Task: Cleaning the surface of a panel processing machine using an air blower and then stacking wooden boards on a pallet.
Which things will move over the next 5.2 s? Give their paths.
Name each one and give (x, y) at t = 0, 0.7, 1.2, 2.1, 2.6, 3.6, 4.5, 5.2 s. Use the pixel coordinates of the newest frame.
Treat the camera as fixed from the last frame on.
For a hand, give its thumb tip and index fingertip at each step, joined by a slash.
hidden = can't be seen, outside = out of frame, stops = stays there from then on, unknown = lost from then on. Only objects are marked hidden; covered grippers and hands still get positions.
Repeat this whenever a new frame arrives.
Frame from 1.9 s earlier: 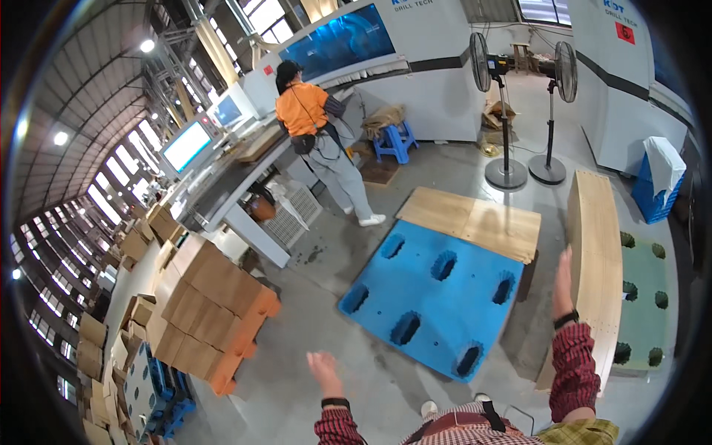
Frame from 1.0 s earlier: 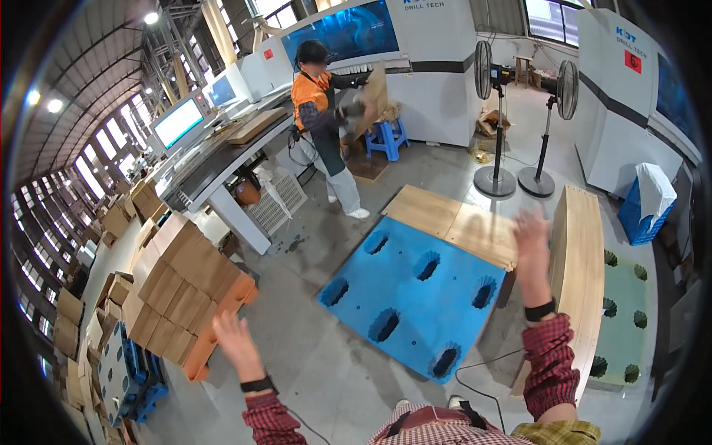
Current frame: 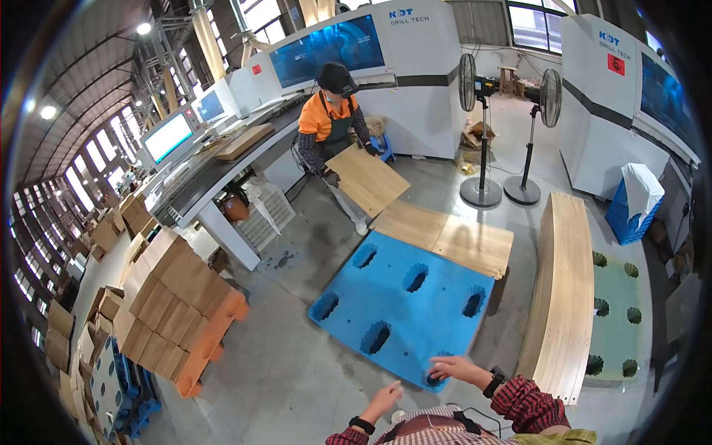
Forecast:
left hand: (399, 387)/(398, 382) (377, 428)/(376, 430) (385, 416)/(387, 417) (385, 418)/(386, 420) (386, 418)/(386, 418) (387, 419)/(388, 421) (389, 420)/(387, 418) (388, 420)/(388, 424)
right hand: (443, 361)/(437, 356) (468, 414)/(471, 417) (461, 409)/(463, 411) stops

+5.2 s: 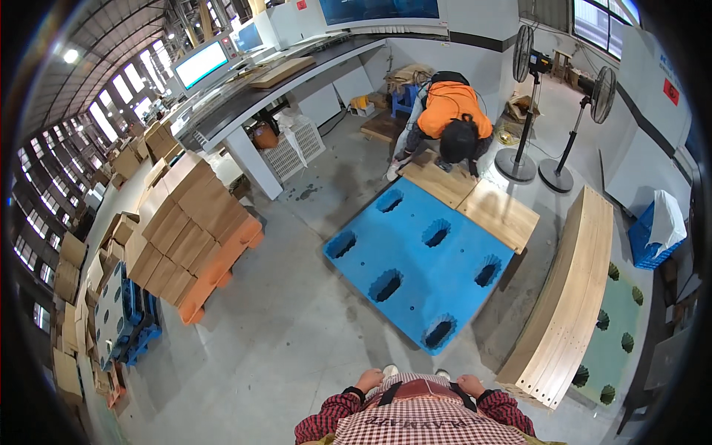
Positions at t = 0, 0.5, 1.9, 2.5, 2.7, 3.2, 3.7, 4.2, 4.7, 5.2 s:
left hand: (383, 374)/(382, 378) (382, 373)/(381, 376) (422, 382)/(421, 383) (427, 379)/(421, 374) (423, 386)/(420, 380) (431, 400)/(432, 396) (492, 433)/(490, 429) (477, 412)/(475, 406) stops
right hand: (457, 381)/(458, 383) (457, 380)/(457, 383) (483, 395)/(482, 393) (482, 402)/(482, 398) (475, 414)/(477, 409) outside/(468, 444) outside outside/(501, 443) stops

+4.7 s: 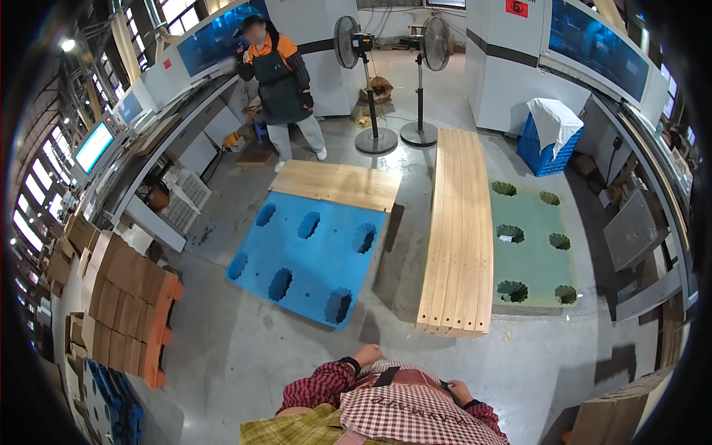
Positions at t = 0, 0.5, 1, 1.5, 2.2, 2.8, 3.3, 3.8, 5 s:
left hand: (381, 355)/(377, 349) (379, 359)/(377, 352) (355, 358)/(352, 356) (301, 321)/(301, 322) (310, 252)/(309, 255) (308, 242)/(302, 240) (308, 234)/(297, 231) (297, 228)/(289, 226) (314, 231)/(305, 228)
right hand: (446, 387)/(446, 383) (441, 385)/(440, 382) (381, 288)/(383, 277) (361, 219)/(369, 215) (374, 205)/(375, 202) (327, 195)/(326, 191) (315, 197)/(315, 196) (326, 202)/(326, 202) (334, 262)/(335, 265)

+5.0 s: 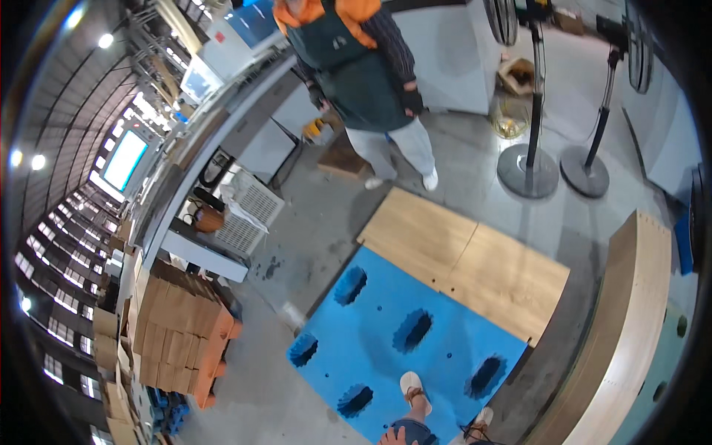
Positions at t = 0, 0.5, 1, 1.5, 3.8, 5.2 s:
left hand: (415, 442)/(401, 428) (419, 438)/(409, 426) outside/(410, 431) outside/(406, 435) (372, 410)/(368, 402) (399, 425)/(395, 415)
right hand: (432, 442)/(432, 439) (514, 378)/(515, 378) outside/(487, 444) (511, 391)/(509, 393) (446, 301)/(443, 287) (440, 314)/(441, 302)

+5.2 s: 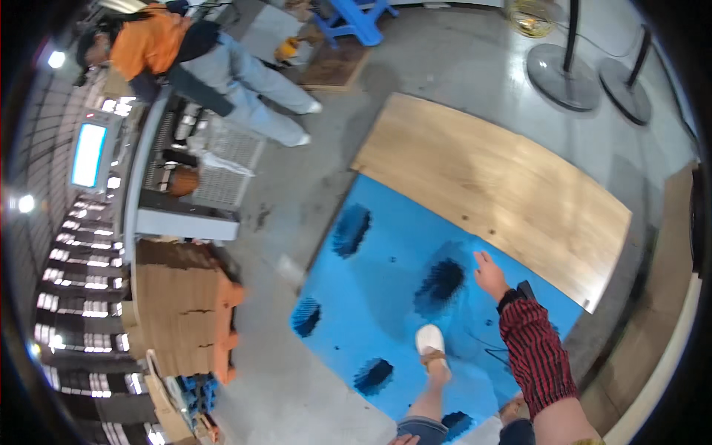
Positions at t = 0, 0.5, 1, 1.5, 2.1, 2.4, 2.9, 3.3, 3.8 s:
left hand: outside/(419, 440) outside/(393, 436) outside/(403, 442) outside outside outside outside outside outside
right hand: (476, 268)/(476, 251) (462, 246)/(460, 230) (421, 366)/(421, 360) (513, 431)/(512, 424) outside outside outside outside unknown

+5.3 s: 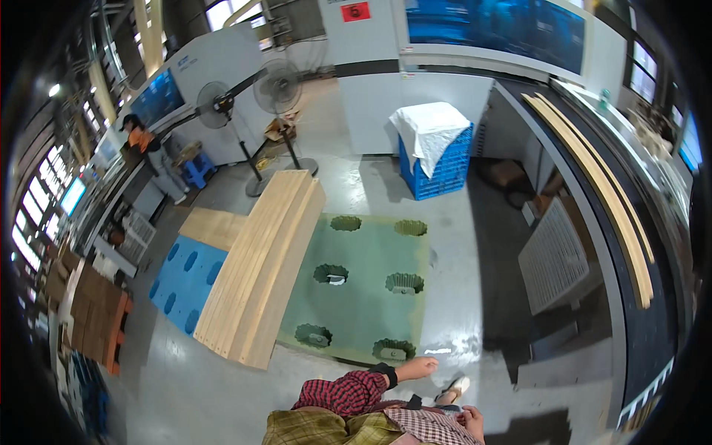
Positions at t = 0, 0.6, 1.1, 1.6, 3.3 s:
left hand: (432, 367)/(434, 363) (360, 352)/(360, 356) (250, 225)/(243, 224) (364, 103)/(360, 104) (442, 69)/(440, 70)
right hand: (465, 412)/(462, 408) (506, 259)/(501, 259) unknown

